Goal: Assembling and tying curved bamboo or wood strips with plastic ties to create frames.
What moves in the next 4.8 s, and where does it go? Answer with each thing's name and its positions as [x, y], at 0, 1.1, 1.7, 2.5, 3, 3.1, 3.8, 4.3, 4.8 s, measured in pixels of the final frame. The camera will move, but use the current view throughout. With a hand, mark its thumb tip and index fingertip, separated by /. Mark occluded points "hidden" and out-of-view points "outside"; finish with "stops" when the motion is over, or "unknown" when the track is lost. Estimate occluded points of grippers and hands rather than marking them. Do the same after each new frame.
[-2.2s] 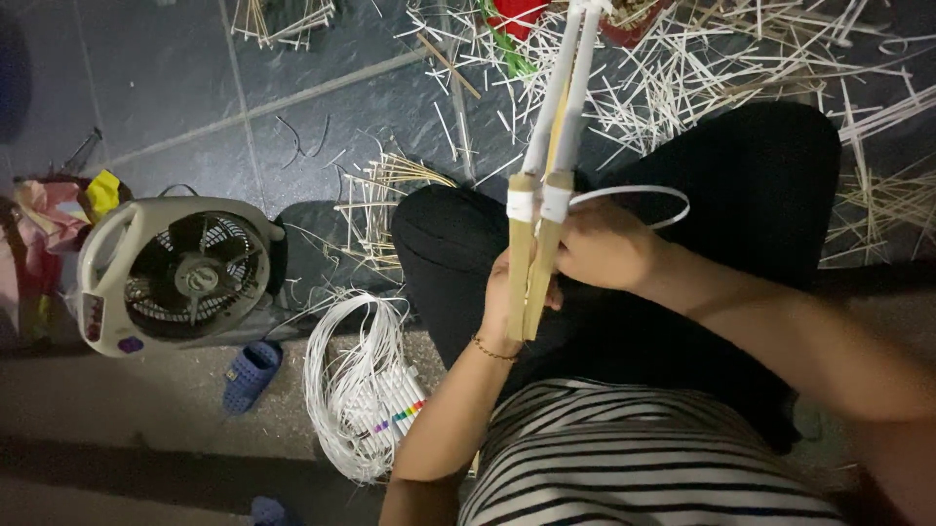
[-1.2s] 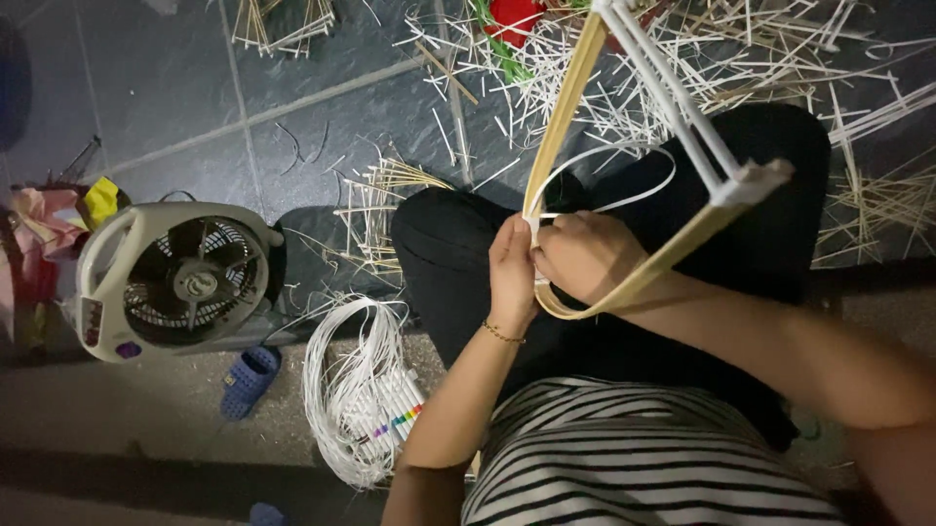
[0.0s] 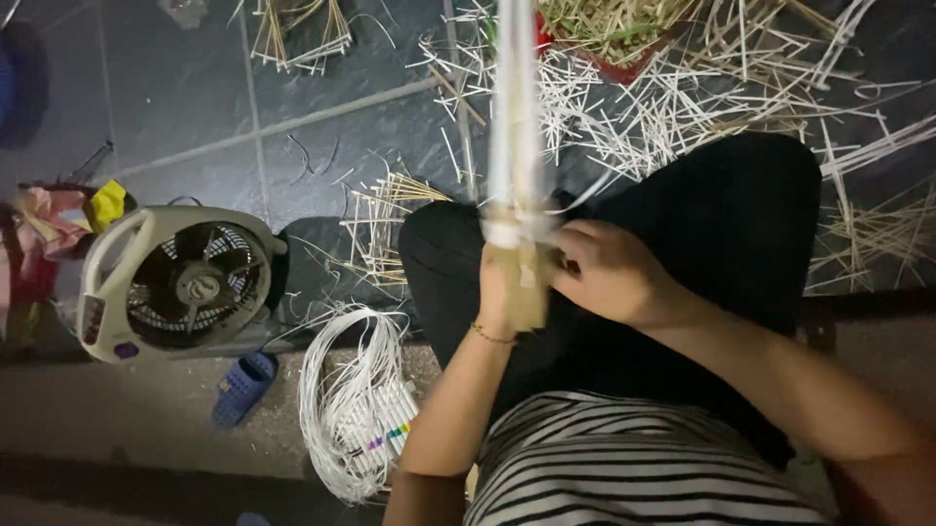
U-shaped bamboo frame with white crossbars: [518, 219] [419, 198] [474, 196] [575, 229] [560, 222] [555, 221] [482, 162] [495, 198] [537, 225]
white plastic tie strip: [588, 193] [580, 341] [560, 254] [696, 253] [722, 296] [712, 308] hidden hidden hidden
green-handled scissors: hidden hidden hidden [798, 399] [728, 384] [721, 378] [841, 355] [844, 430] [844, 430]
left hand: [511, 222]/[530, 214] [458, 204]/[475, 194] [525, 212]/[550, 213] [607, 228]/[616, 221] [625, 235]/[628, 238] [627, 240]/[630, 246] [483, 209]/[509, 218] [484, 250]/[476, 226] [475, 239]/[484, 235]
right hand: [546, 275]/[551, 260] [692, 441]/[698, 467] [619, 249]/[594, 282] [813, 437]/[832, 386] [708, 413]/[739, 365] [702, 402]/[736, 352] [838, 373]/[859, 364] [750, 241]/[757, 249] [863, 104]/[862, 87]

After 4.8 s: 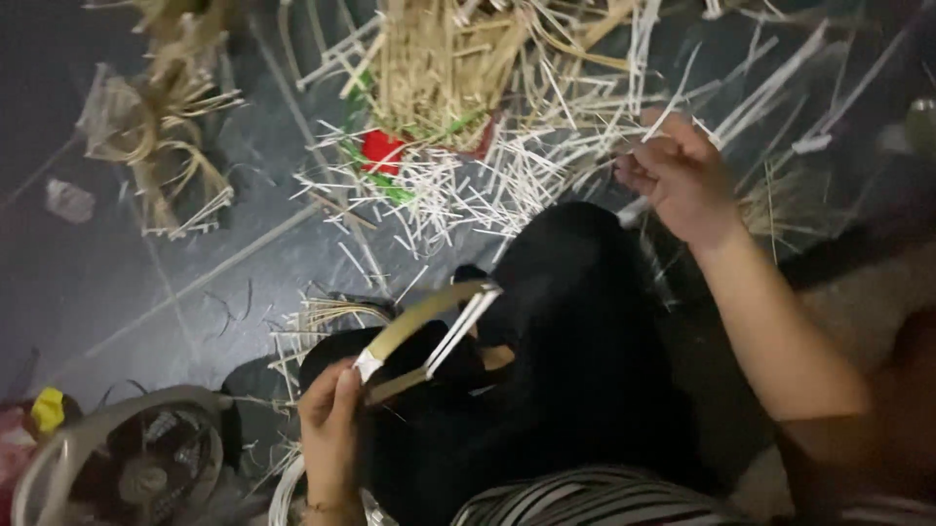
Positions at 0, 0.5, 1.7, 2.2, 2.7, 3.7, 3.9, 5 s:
U-shaped bamboo frame with white crossbars: [409, 333] [416, 328] [435, 352] [417, 360] [428, 367] [434, 370] [437, 368] [418, 377]
white plastic tie strip: [670, 105] [495, 196] [505, 428] [483, 425] [421, 305] [393, 306] [414, 311] [435, 339]
left hand: [348, 372]/[361, 360] [360, 352]/[376, 340] [404, 384]/[407, 362] [405, 381]/[396, 357] [406, 391]/[397, 365] [413, 398]/[395, 370] [414, 397]/[410, 372] [414, 395]/[409, 364]
right hand: [644, 148]/[639, 132] [487, 249]/[482, 251] [431, 398]/[426, 398] [417, 400]/[410, 394] [445, 339]/[456, 337] [389, 323]/[415, 323] [434, 342]/[452, 341] [424, 383]/[430, 377]

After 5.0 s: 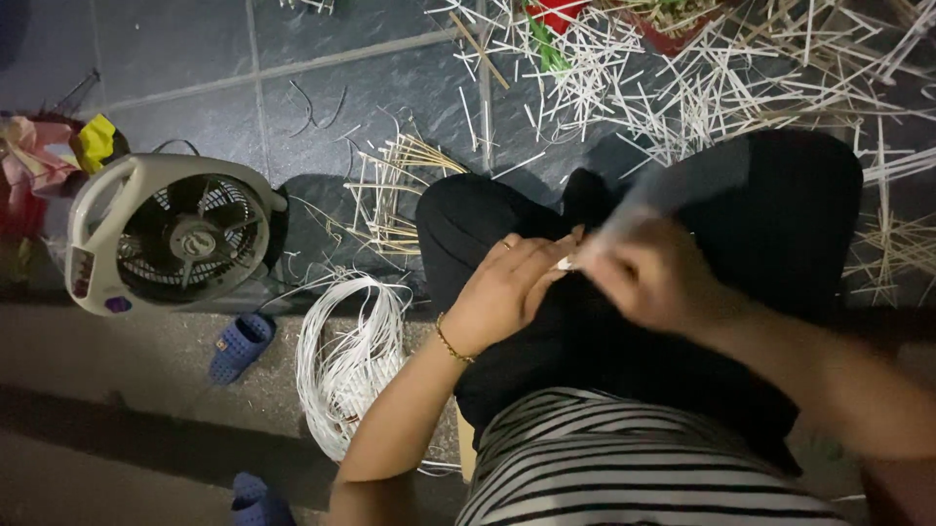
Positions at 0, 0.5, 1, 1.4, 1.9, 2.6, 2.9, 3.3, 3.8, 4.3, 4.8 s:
U-shaped bamboo frame with white crossbars: [573, 259] [595, 262] [601, 252] [595, 260] [587, 207] [578, 212] [585, 223] [596, 207] [587, 199] [566, 191] [573, 182]
white plastic tie strip: [614, 226] [545, 173] [584, 337] [558, 161] [524, 190] hidden hidden hidden hidden hidden hidden
left hand: [557, 275]/[573, 241] [564, 281]/[570, 253] [556, 266]/[561, 248] [559, 279]/[562, 243] [491, 204]/[505, 200] [548, 237]/[570, 235] [554, 237]/[575, 235] [555, 231]/[576, 231] [556, 232]/[578, 230] [565, 234]/[581, 244] [558, 222]/[578, 224]
right hand: [581, 266]/[585, 264] [561, 234]/[575, 246] [575, 317]/[566, 304] [555, 220]/[569, 230] [727, 120]/[713, 112] [587, 218]/[583, 189] [590, 219]/[594, 191] [590, 228]/[589, 196] [586, 235]/[584, 203] [588, 224]/[587, 201] [578, 223]/[574, 204]

